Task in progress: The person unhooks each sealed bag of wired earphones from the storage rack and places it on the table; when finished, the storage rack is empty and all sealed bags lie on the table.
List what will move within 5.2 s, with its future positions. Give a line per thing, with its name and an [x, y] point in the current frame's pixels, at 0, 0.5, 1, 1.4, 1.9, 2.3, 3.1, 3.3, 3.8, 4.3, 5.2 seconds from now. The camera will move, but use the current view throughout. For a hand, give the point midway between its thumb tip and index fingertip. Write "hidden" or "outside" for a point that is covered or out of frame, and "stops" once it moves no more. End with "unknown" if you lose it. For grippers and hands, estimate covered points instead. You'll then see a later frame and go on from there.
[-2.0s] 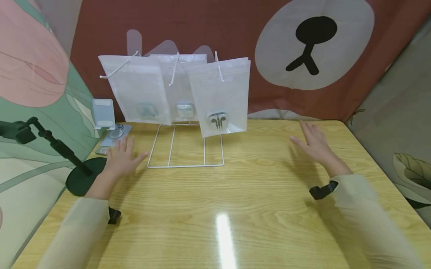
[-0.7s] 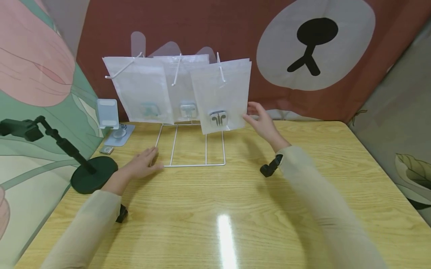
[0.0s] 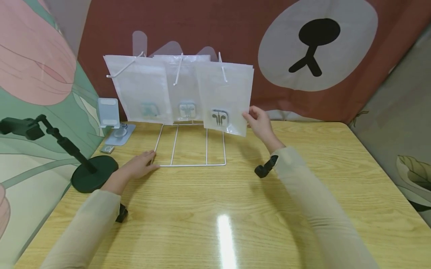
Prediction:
white bag of black earphones: [225, 98] [224, 101] [228, 100] [230, 100] [232, 105] [234, 115] [274, 115] [292, 114] [283, 132] [265, 141] [254, 145]
right hand: [244, 113] [245, 114] [251, 113] [254, 113] [257, 120] [262, 127] [301, 129] [316, 129] [305, 140] [287, 143] [275, 145]

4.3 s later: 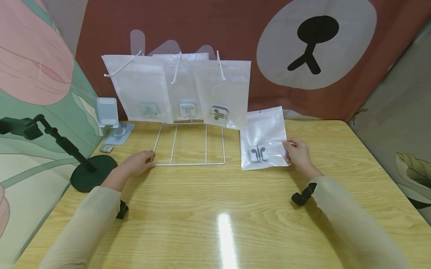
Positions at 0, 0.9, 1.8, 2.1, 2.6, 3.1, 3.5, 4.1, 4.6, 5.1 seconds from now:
white bag of black earphones: [263, 139] [252, 144] stops
white bag of black earphones: [222, 95] [222, 95] [222, 95] [222, 95] [222, 95] [222, 94] [222, 96] [224, 99] [225, 107] [228, 111]
right hand: [286, 141] [274, 143] [279, 131] [272, 121] [250, 108] [242, 112] [246, 114] [248, 117] [253, 126] [256, 131]

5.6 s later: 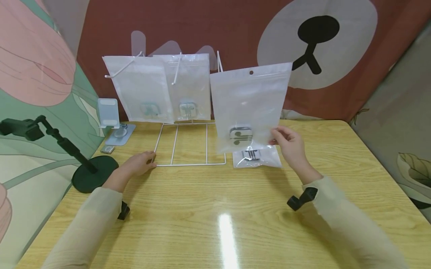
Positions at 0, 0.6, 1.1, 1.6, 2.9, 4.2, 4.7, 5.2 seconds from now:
white bag of black earphones: [248, 108] [303, 103] [318, 116] [315, 133] [307, 144] hidden [304, 145] [304, 145]
right hand: [272, 130] [316, 127] [339, 136] [341, 146] [334, 149] unknown

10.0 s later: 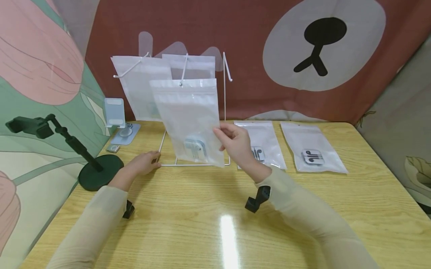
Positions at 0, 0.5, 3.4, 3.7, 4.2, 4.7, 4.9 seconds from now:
white bag of pale blue earphones: [190, 122] [204, 125] hidden hidden hidden [377, 224] [377, 224]
right hand: [215, 128] [233, 133] unknown

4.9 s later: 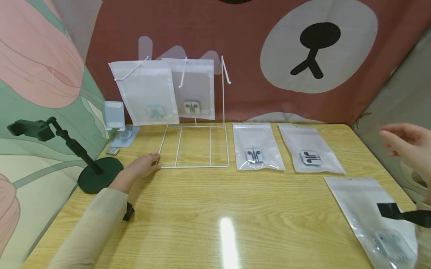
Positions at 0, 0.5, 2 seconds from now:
right hand: [383, 132] [292, 97] [211, 86]

